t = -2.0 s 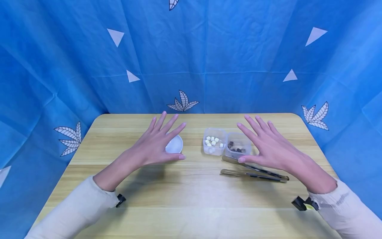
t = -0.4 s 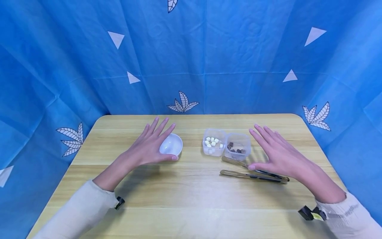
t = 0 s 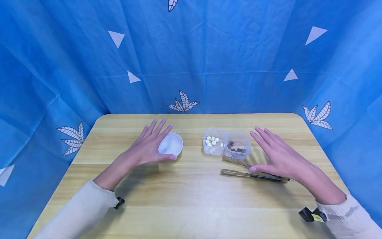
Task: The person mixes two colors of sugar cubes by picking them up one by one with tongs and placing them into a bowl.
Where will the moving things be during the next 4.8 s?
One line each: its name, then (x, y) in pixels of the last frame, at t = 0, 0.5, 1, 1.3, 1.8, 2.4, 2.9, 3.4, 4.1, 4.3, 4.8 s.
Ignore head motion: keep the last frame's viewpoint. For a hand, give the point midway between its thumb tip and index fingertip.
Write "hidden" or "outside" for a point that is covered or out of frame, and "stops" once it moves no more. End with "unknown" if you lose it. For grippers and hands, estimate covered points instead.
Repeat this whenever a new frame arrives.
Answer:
right hand: (249, 150) (250, 154) (250, 158) (251, 160) (251, 165) (250, 167) (247, 169) (248, 170) (249, 173) stops

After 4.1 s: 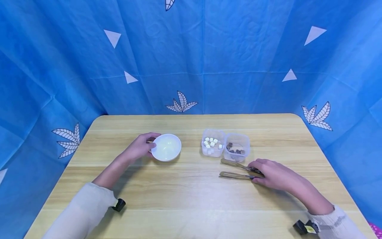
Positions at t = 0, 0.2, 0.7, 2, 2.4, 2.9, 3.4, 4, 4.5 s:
white bowl: (166, 147) (166, 148) (169, 149) (188, 162) (192, 164) (197, 166) (198, 167) (200, 168) (202, 168)
metal tongs: (254, 174) (255, 174) (256, 170) (265, 140) (270, 140) (272, 138) (272, 137) (266, 134) (263, 133)
left hand: (156, 140) (156, 140) (159, 143) (177, 155) (180, 157) (185, 158) (185, 159) stops
right hand: (249, 175) (249, 175) (250, 172) (258, 143) (260, 141) (260, 139) (260, 139) (255, 137) (254, 133)

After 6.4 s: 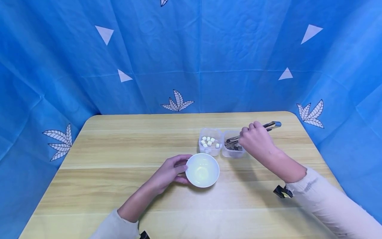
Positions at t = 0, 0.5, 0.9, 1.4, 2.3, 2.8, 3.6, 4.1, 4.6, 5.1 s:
metal tongs: (252, 133) (251, 131) (250, 132) (249, 129) (247, 127) (251, 127) (251, 128) (254, 128) (259, 127) (263, 129)
right hand: (248, 135) (247, 135) (246, 135) (244, 133) (244, 132) (248, 132) (249, 130) (252, 130) stops

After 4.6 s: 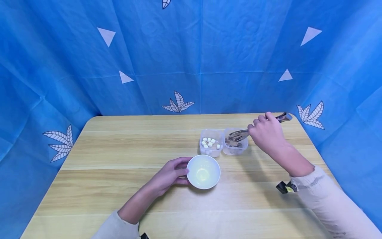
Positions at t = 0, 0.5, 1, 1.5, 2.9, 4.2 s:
metal tongs: (260, 127) (263, 129) (265, 132) (264, 135) (242, 149) (261, 127)
brown sugar cube: (232, 139) (232, 139) (230, 140) (226, 143) (199, 177) (199, 177)
right hand: (256, 130) (255, 130) (255, 133) (252, 137) (231, 152) (257, 128)

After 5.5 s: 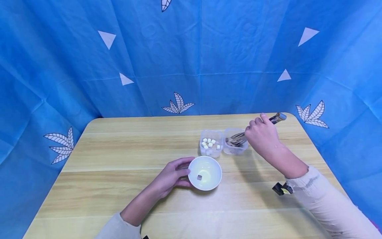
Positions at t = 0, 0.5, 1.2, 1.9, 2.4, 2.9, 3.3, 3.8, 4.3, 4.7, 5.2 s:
metal tongs: (257, 129) (258, 131) (256, 131) (263, 128) (264, 127) (264, 131) (253, 141) (241, 150) (248, 148) (266, 137) (270, 132)
brown sugar cube: hidden hidden (240, 145) (242, 142) (240, 139) (233, 142) (221, 154) (213, 165) (203, 177) stops
right hand: (255, 132) (255, 134) (254, 134) (260, 130) (261, 127) (252, 131) (242, 141) (230, 151) (236, 150) (250, 138) (257, 133)

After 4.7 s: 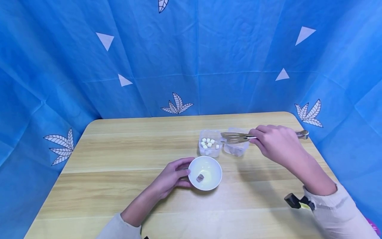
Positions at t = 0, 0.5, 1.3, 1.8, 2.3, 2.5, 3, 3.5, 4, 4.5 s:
metal tongs: (264, 136) (268, 131) (261, 132) (258, 132) (254, 128) (251, 127) (247, 127) (249, 128) (255, 129) (260, 130)
right hand: (248, 137) (255, 132) (252, 138) (253, 136) (251, 132) (248, 131) (243, 129) (245, 130) (251, 131) (250, 132)

